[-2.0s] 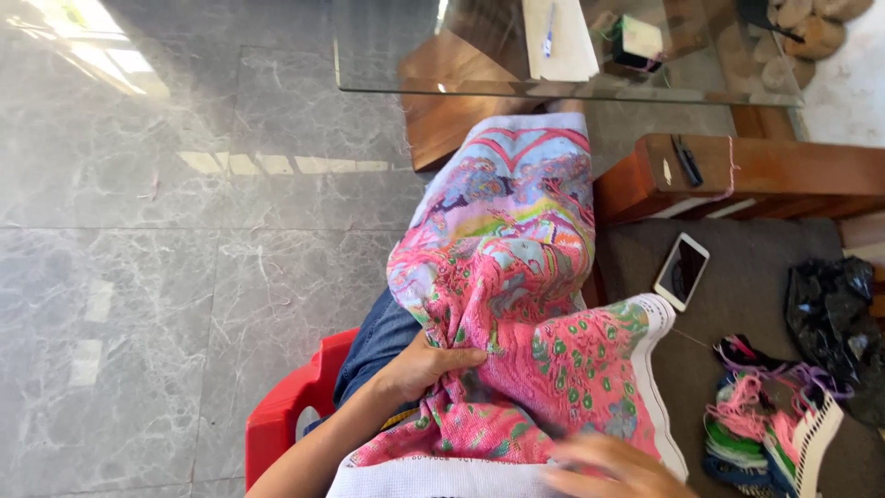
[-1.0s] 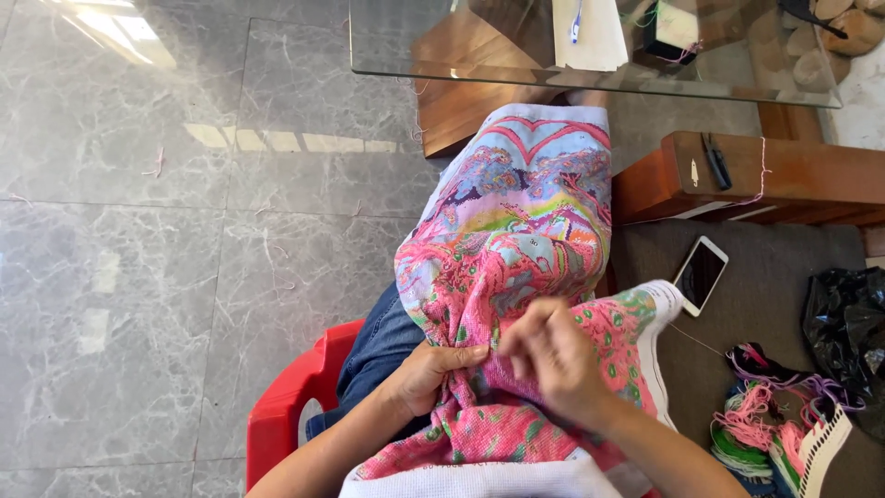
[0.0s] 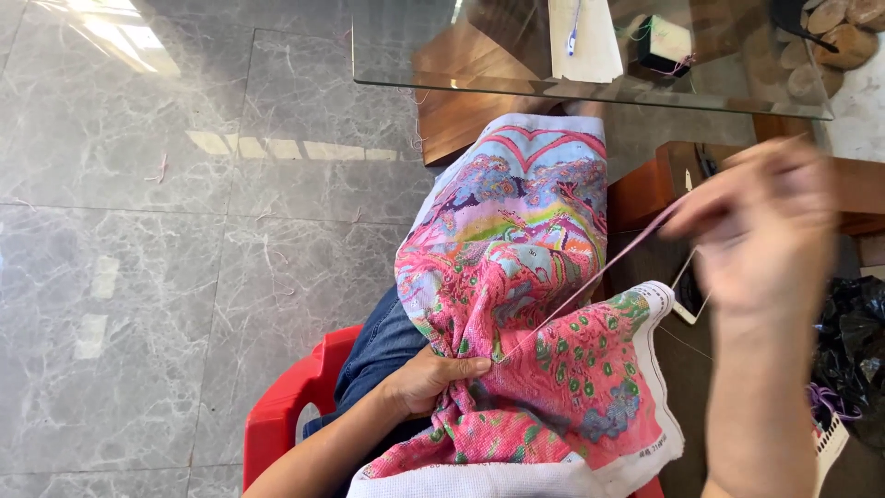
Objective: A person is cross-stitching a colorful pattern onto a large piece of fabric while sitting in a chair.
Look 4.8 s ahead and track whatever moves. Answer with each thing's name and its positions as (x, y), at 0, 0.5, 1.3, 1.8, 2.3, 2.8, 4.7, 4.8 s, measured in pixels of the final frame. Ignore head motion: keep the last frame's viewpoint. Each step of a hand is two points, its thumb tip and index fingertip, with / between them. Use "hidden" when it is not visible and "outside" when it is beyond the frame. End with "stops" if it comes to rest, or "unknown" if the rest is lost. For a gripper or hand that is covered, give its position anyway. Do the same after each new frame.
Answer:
needle with pink thread: (678, 208) (608, 332) (506, 356) (505, 358) (506, 363) (505, 364) (725, 468) (620, 385)
right hand: (735, 174)/(742, 172) (650, 299)/(644, 297) (523, 370)/(512, 356) (518, 368)/(512, 357) (517, 371)/(512, 361) (515, 369)/(513, 362) outside/(684, 493) (654, 428)/(631, 407)

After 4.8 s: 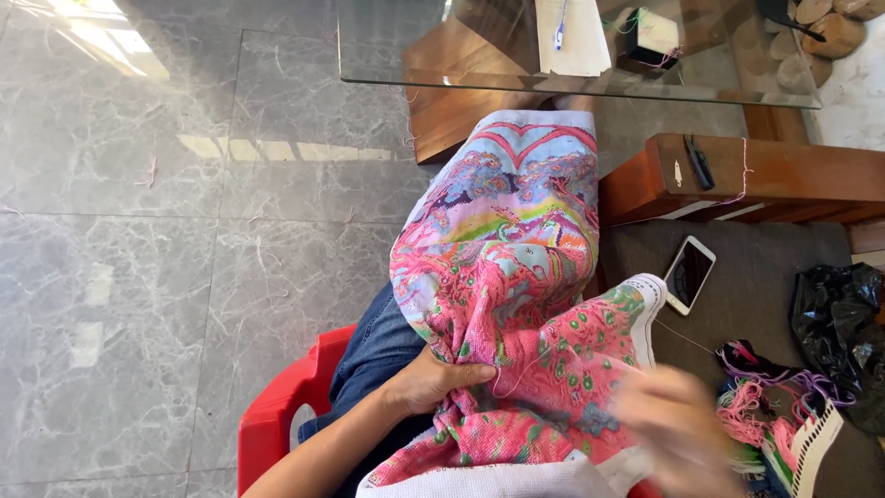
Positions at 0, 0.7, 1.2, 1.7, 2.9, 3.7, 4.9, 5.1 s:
needle with pink thread: (615, 380) (504, 365) (504, 365) (504, 367) (506, 368) (495, 368) (510, 368) (504, 366)
left hand: (492, 371)/(498, 336) (491, 373)/(499, 344) (491, 373)/(498, 344) (496, 373)/(500, 338) (497, 377)/(507, 354) (499, 383)/(506, 345) stops
right hand: (649, 423)/(626, 402) (520, 373)/(509, 361) (521, 373)/(507, 363) (526, 367)/(513, 362) (514, 374)/(510, 371) (500, 379)/(493, 369) (530, 383)/(514, 372) (516, 380)/(511, 361)

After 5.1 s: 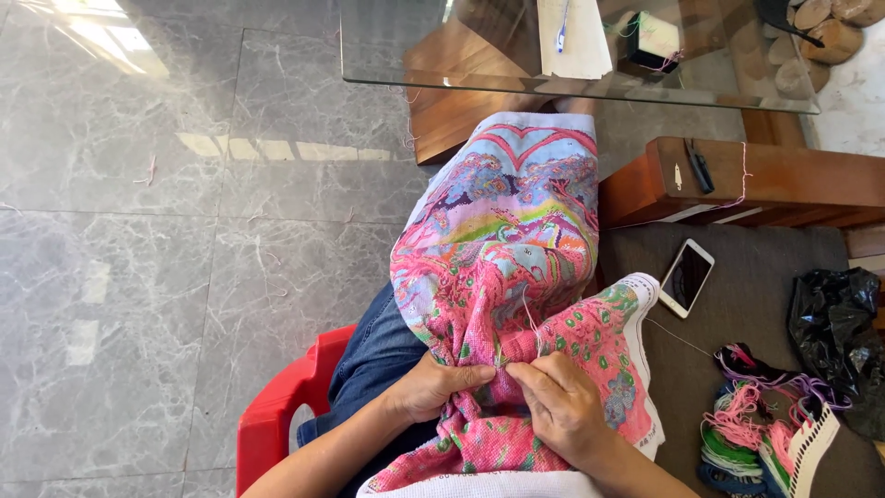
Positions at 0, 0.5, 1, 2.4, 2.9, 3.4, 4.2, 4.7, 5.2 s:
needle with pink thread: (505, 367) (503, 367) (504, 365) (505, 368) (507, 366) (505, 388) (506, 378) (584, 468) (563, 442)
right hand: (516, 380)/(511, 361) (517, 374)/(508, 362) (517, 373)/(510, 364) (513, 374)/(510, 370) (513, 376)/(517, 374) (500, 411)/(494, 395) (507, 388)/(500, 385) outside unknown

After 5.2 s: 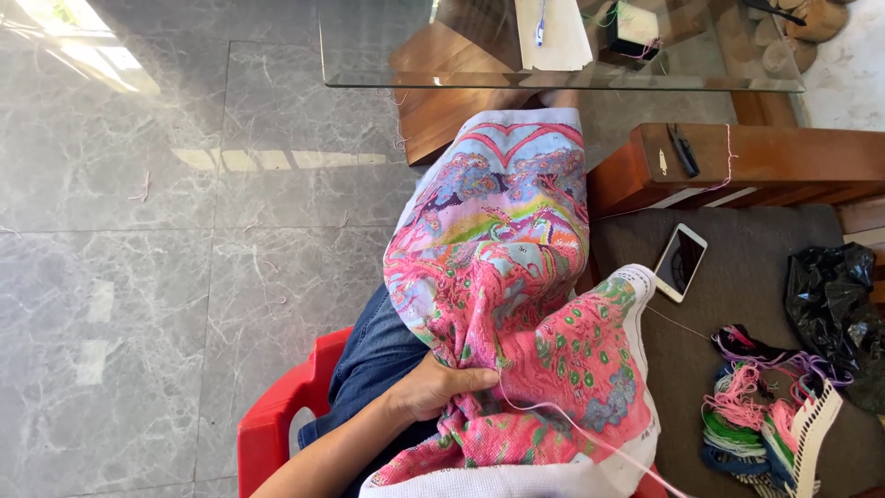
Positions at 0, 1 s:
needle with pink thread: (561, 434) (500, 369)

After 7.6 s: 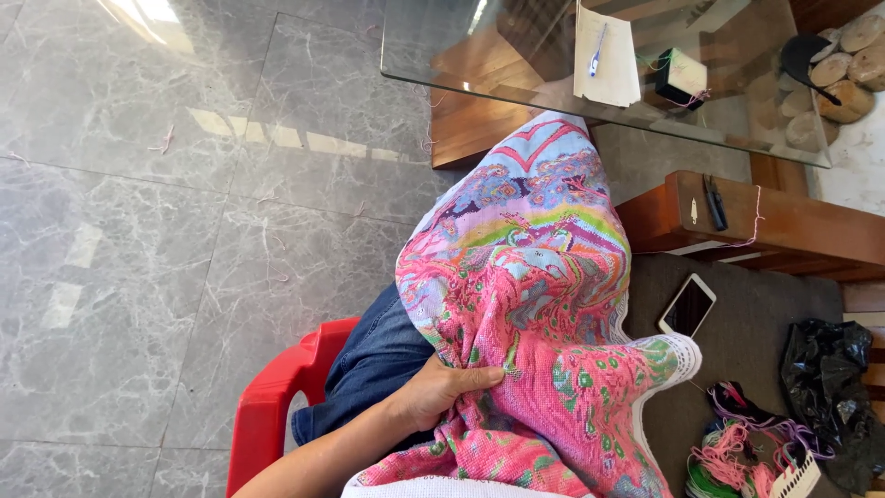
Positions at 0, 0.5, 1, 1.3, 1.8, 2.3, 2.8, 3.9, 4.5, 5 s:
needle with pink thread: hidden hidden hidden (500, 367) (584, 352) (802, 279) (503, 370) (503, 374) (504, 380) (510, 379)
left hand: (500, 375)/(507, 342) (498, 388)/(508, 339) (491, 388)/(503, 333) (493, 392)/(505, 336) (492, 388)/(502, 335) (492, 371)/(493, 322) (493, 374)/(504, 344) (495, 377)/(506, 348) (496, 379)/(507, 355) (500, 382)/(478, 377)

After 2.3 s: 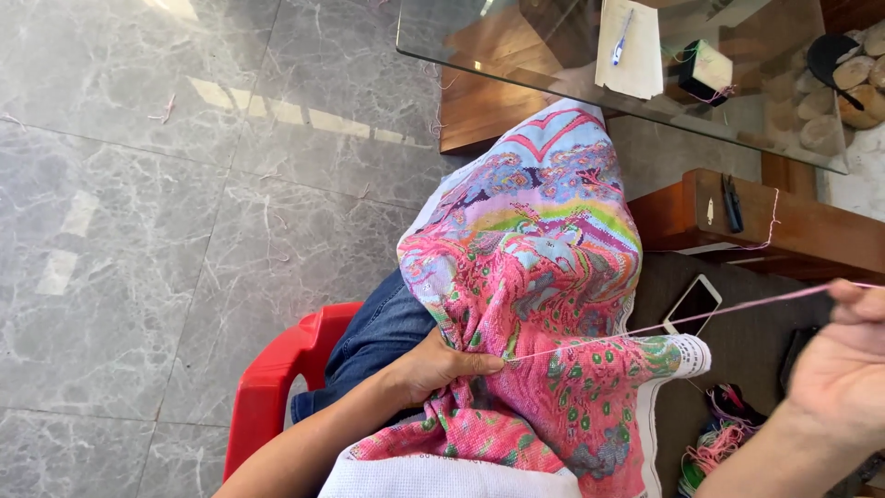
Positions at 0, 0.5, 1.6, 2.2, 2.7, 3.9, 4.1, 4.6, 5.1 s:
needle with pink thread: (830, 286) (513, 363) (511, 367) (512, 373) (518, 373) (527, 380) (517, 379) (510, 384) (586, 452)
left hand: (502, 364)/(502, 314) (501, 367)/(512, 337) (503, 370)/(514, 341) (504, 372)/(516, 347) (508, 375)/(486, 368) (512, 386)/(522, 350) (512, 389)/(521, 346) (512, 386)/(514, 344) (507, 373)/(513, 338)
right hand: outside/(879, 311) (529, 380)/(521, 364) (529, 378)/(520, 365) (522, 387)/(526, 376) (530, 382)/(530, 379) (533, 384)/(534, 383) (525, 385)/(527, 379) (508, 397)/(511, 393) (635, 373)/(622, 372)

